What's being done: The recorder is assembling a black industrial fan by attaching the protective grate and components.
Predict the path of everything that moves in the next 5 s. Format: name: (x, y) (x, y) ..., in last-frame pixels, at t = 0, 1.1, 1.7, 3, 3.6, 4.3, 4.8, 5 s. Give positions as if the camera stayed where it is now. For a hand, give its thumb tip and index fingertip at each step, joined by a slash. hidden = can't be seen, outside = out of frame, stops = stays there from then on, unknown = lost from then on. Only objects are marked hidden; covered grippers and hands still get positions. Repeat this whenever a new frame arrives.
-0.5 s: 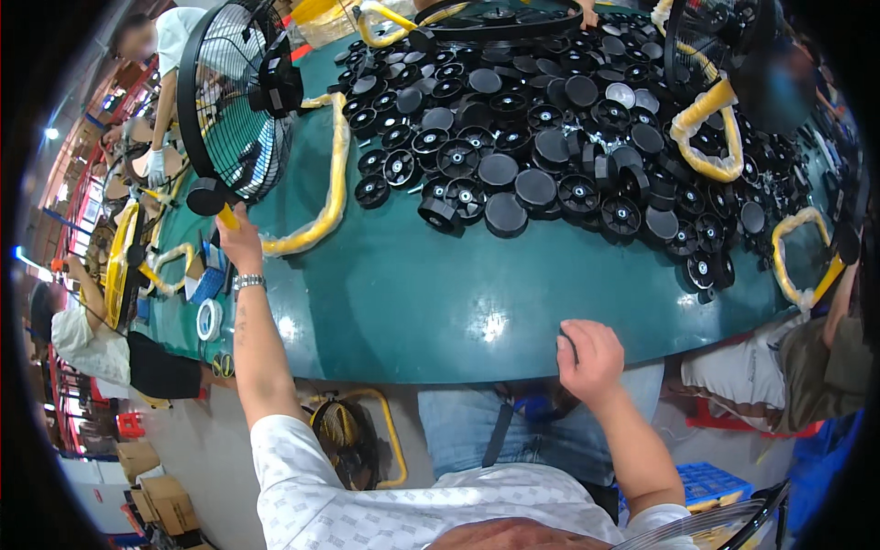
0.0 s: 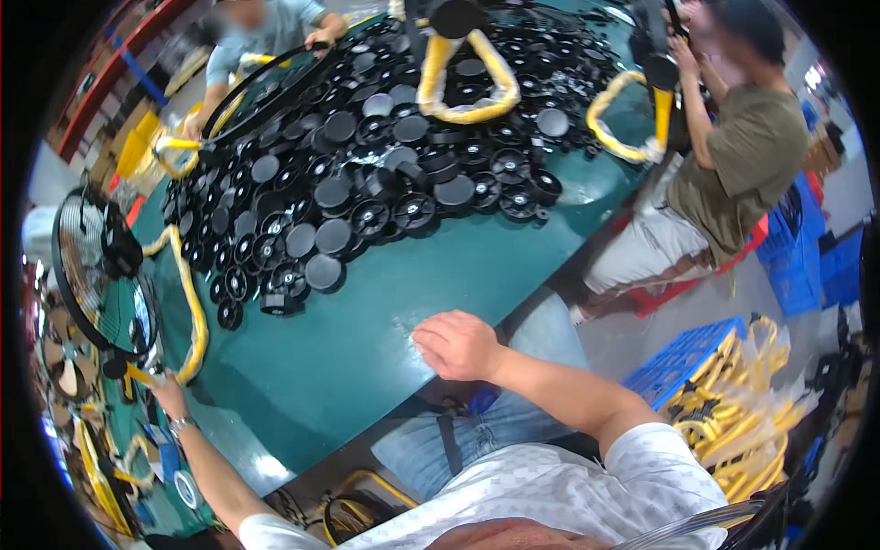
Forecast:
black fan with yellow stand: (124, 282) (78, 359) stops
black fan with yellow stand: (461, 41) outside outside (130, 443) (168, 449) (169, 482) (154, 470) (149, 472)
left hand: (165, 371)/(159, 376) (325, 392)/(311, 386) (328, 386)/(313, 381) (306, 408)/(300, 400) (338, 518)/(315, 492) outside outside/(258, 540) outside/(265, 540)
right hand: (424, 347)/(419, 337) (426, 57)/(439, 66) (532, 28)/(537, 24) (281, 481)/(285, 465) (309, 549)/(316, 532) (322, 468)/(311, 448) (340, 421)/(336, 407) (326, 438)/(316, 417)

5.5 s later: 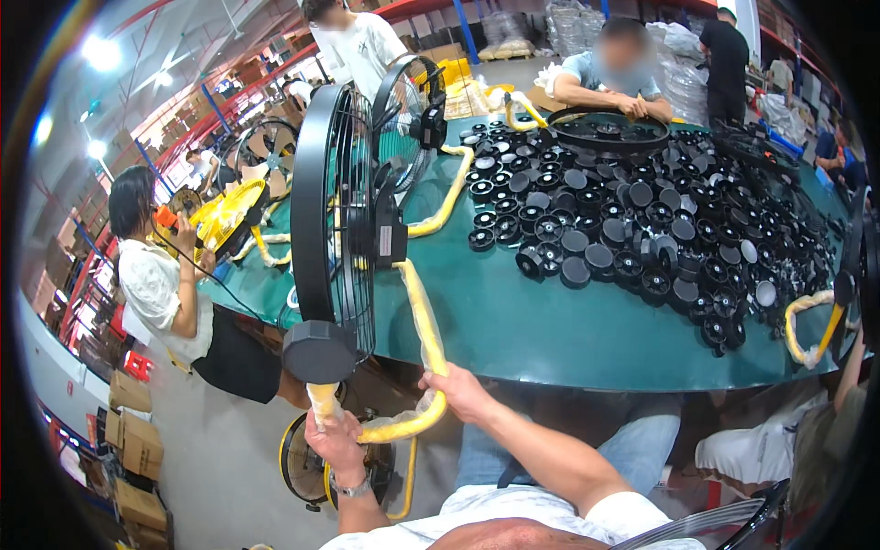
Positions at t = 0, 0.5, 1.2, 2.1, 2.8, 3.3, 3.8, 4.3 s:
black fan with yellow stand: (352, 250) (326, 255) (376, 207) (380, 182) (432, 155) (438, 108) (451, 126) (440, 127)
left hand: (324, 420)/(331, 403) (289, 431)/(304, 414) (311, 336)/(323, 333) (347, 299)/(349, 299) (405, 243)/(398, 244) (414, 154)/(408, 161) (427, 165)/(418, 171) (415, 191)/(406, 194)
right hand: (425, 372)/(422, 372) (423, 399)/(423, 381) (431, 336)/(434, 331) (457, 297)/(460, 293) (490, 263)/(493, 256) (495, 222)/(509, 204) (580, 354)/(597, 329) (576, 353)/(594, 329)

